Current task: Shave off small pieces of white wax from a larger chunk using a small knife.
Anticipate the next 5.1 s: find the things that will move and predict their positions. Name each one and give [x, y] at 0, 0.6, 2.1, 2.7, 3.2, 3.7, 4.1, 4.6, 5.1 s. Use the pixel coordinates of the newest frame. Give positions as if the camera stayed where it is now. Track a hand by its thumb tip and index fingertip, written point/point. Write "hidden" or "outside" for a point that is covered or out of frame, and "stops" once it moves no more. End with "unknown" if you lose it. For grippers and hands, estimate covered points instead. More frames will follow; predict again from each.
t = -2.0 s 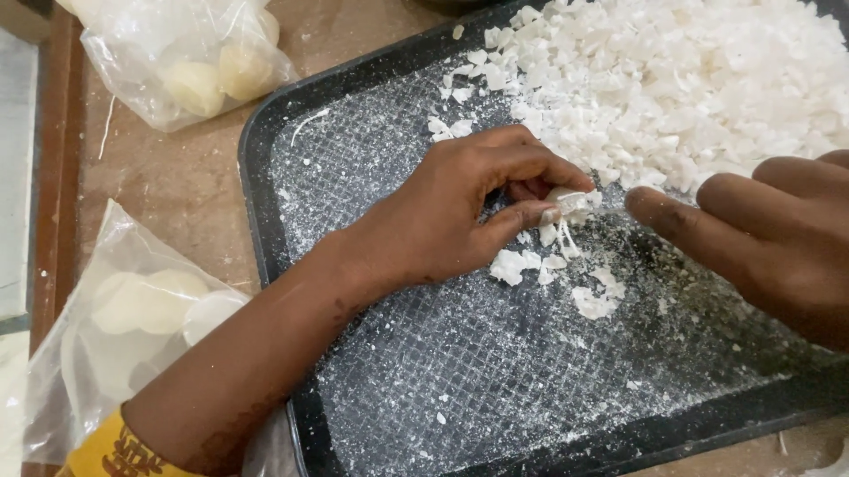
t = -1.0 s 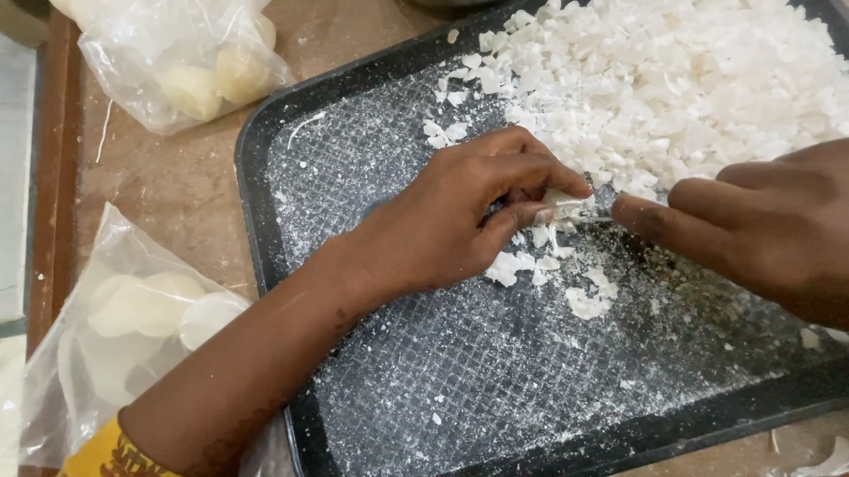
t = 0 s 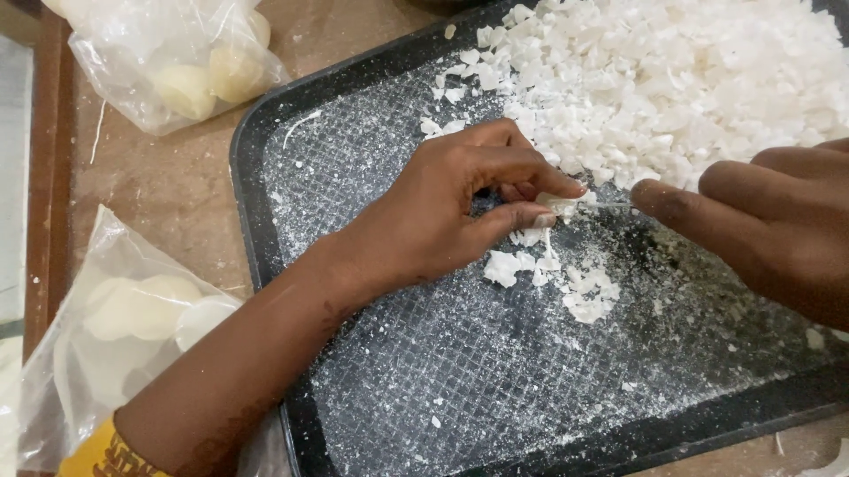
small white wax chunk: [562, 205] [556, 211] [548, 205] [548, 205] [547, 209] [549, 212] [556, 221] stops
small knife: [610, 205] hidden hidden [584, 198] [585, 203] [604, 221] [608, 218] [603, 226] [592, 229]
left hand: [549, 223]/[577, 194] [546, 223]/[565, 195] [543, 216]/[540, 204] [537, 218]/[549, 193] [536, 215]/[560, 194] [537, 207]/[560, 197] [540, 226]/[554, 208] [542, 229]/[548, 213] [540, 235]/[551, 216]
right hand: [716, 229]/[642, 197] [713, 233]/[643, 199] [686, 263]/[615, 213] [699, 214]/[610, 198] [697, 213]/[610, 208] [696, 234]/[617, 205] [704, 234]/[631, 207] [699, 255]/[627, 211] [714, 295]/[624, 237]

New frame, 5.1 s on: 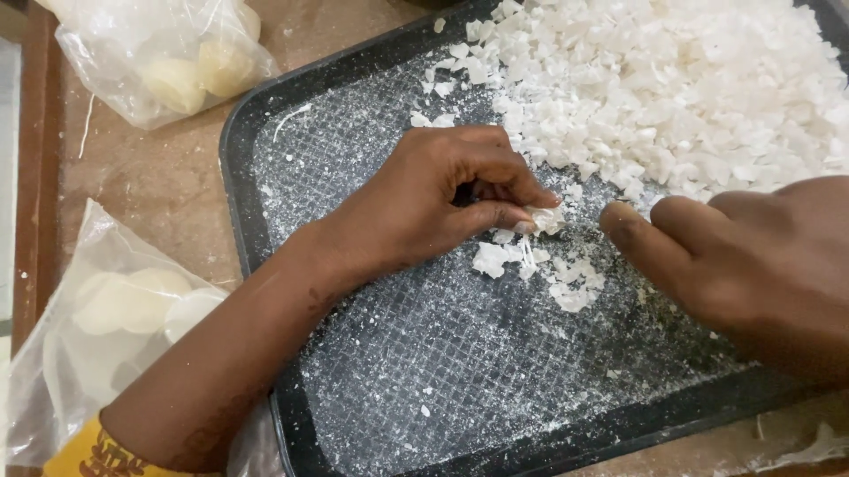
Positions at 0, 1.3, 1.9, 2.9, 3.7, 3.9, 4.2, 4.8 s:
small white wax chunk: [545, 217] [550, 229] [546, 236] [556, 221] [549, 221] [551, 219] [554, 221] [548, 216]
small knife: [584, 223] [607, 239] [593, 242] [609, 235] [595, 229] [592, 227] [578, 233] [618, 252]
left hand: [533, 226]/[543, 207] [544, 239]/[548, 217] [547, 240]/[542, 220] [546, 238]/[565, 207] [548, 228]/[547, 211] [549, 225]/[541, 211] [550, 227]/[547, 206] [543, 222]/[568, 208]
right hand: [703, 286]/[615, 229] [709, 274]/[635, 237] [689, 284]/[618, 240] [709, 273]/[636, 224] [698, 274]/[623, 220] [692, 270]/[613, 220] [682, 273]/[606, 230] [698, 303]/[650, 242]

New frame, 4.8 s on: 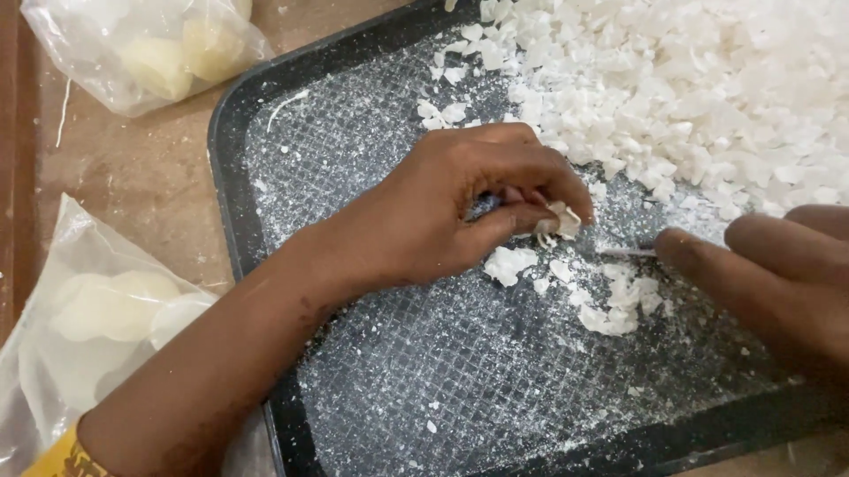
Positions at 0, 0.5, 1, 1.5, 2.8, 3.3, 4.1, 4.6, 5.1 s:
small knife: [629, 250] [606, 233] [606, 227] [594, 226] [584, 275] [619, 225] [600, 227] [583, 228] [618, 235]
left hand: [556, 226]/[584, 212] [567, 230]/[573, 215] [562, 227]/[559, 213] [564, 224]/[560, 209] [580, 256]/[576, 212] [569, 242]/[566, 208] [567, 230]/[558, 208] [569, 227]/[563, 207] [552, 232]/[574, 207]
right hand: [713, 306]/[663, 241] [698, 348]/[636, 230] [701, 294]/[634, 219] [710, 290]/[624, 240] [696, 307]/[608, 273] [725, 270]/[644, 213] [697, 298]/[632, 231] [671, 279]/[600, 226] [706, 340]/[650, 233]

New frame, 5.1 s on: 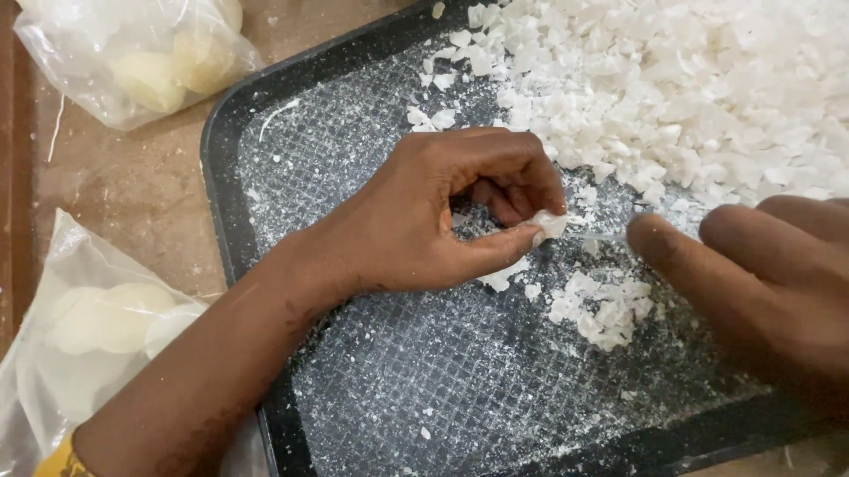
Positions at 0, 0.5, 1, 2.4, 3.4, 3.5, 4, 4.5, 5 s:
small white wax chunk: [548, 225] [552, 225] [552, 225] [560, 224] [565, 216] [567, 215] [565, 208] [560, 218] [561, 207]
small knife: [605, 237] [600, 233] [592, 227] [577, 226] [614, 222] [613, 218] [604, 213] [595, 209] [596, 196]
left hand: [530, 235]/[551, 210] [540, 239]/[542, 215] [541, 231]/[542, 215] [545, 238]/[553, 219] [545, 234]/[571, 200] [552, 237]/[571, 198] [551, 231]/[574, 195] [548, 233]/[561, 208] [559, 221]/[554, 203]
right hand: [695, 341]/[635, 235] [686, 302]/[624, 221] [695, 288]/[619, 216] [686, 279]/[630, 221] [714, 265]/[643, 209] [702, 271]/[642, 209] [723, 257]/[629, 199] [722, 247]/[624, 201] [706, 241]/[624, 185]

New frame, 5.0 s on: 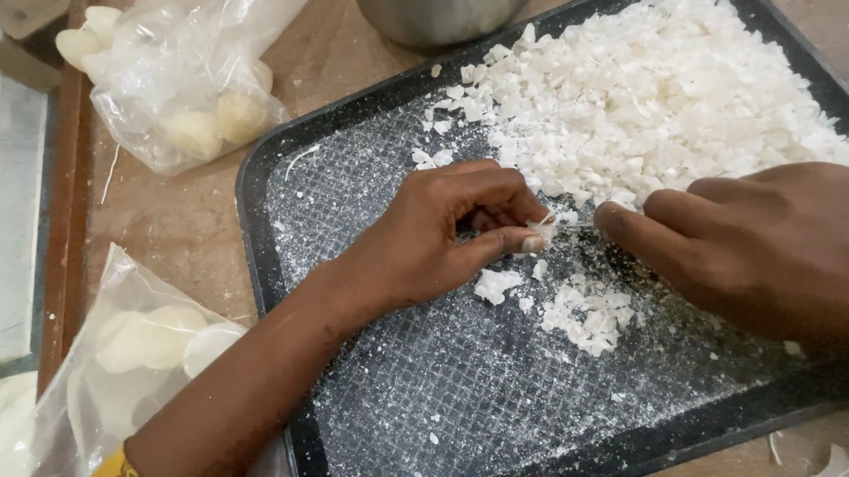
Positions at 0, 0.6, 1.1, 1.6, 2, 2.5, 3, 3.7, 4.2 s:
small knife: [578, 225] [577, 253] [581, 252] [575, 249] [577, 245] [576, 240] stops
left hand: [541, 245]/[536, 229] [539, 248]/[533, 238] [540, 255]/[525, 243] [537, 250]/[522, 241] [533, 250]/[524, 234] [534, 249]/[517, 237] [533, 253]/[513, 240] [528, 249]/[518, 234] [527, 253]/[511, 238]
right hand: [679, 265]/[603, 215] [670, 307]/[606, 249] [685, 306]/[612, 255] [675, 306]/[599, 252] [677, 305]/[603, 240] [656, 288]/[606, 234] [670, 272]/[611, 227] [619, 262]/[605, 248] [636, 239]/[589, 230]

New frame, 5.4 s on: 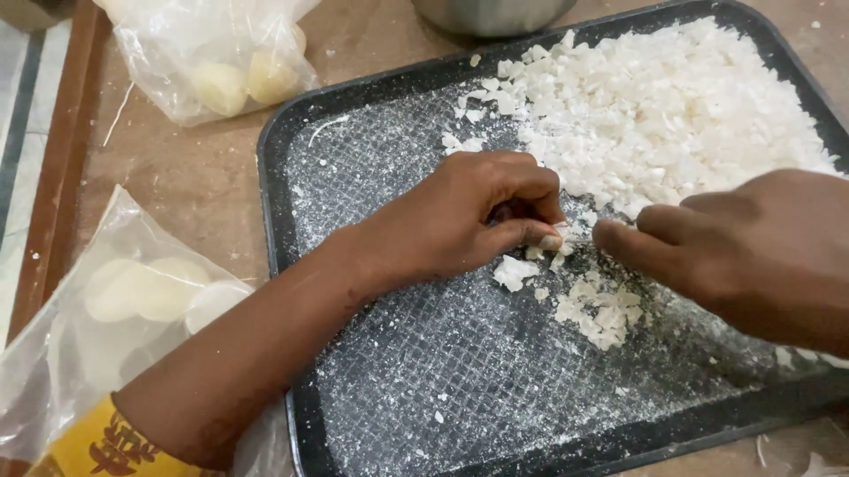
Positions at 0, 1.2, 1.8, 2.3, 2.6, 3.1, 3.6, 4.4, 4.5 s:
small knife: [584, 241] [575, 233] [584, 232] [591, 231] [595, 231] [592, 218] [594, 209] [621, 201] [635, 187]
left hand: [560, 247]/[544, 229] [550, 234]/[552, 223] [547, 242]/[540, 226] [547, 237]/[563, 226] [554, 234]/[563, 223] [557, 219]/[548, 215] [553, 219]/[546, 216] [557, 252]/[561, 216] [555, 248]/[557, 217]
right hand: [693, 253]/[613, 231] [593, 268]/[581, 247] [681, 263]/[603, 232] [713, 277]/[640, 226] [681, 266]/[611, 218] [608, 273]/[619, 227] [608, 244]/[618, 225] [604, 238]/[633, 227] [619, 223]/[639, 221]

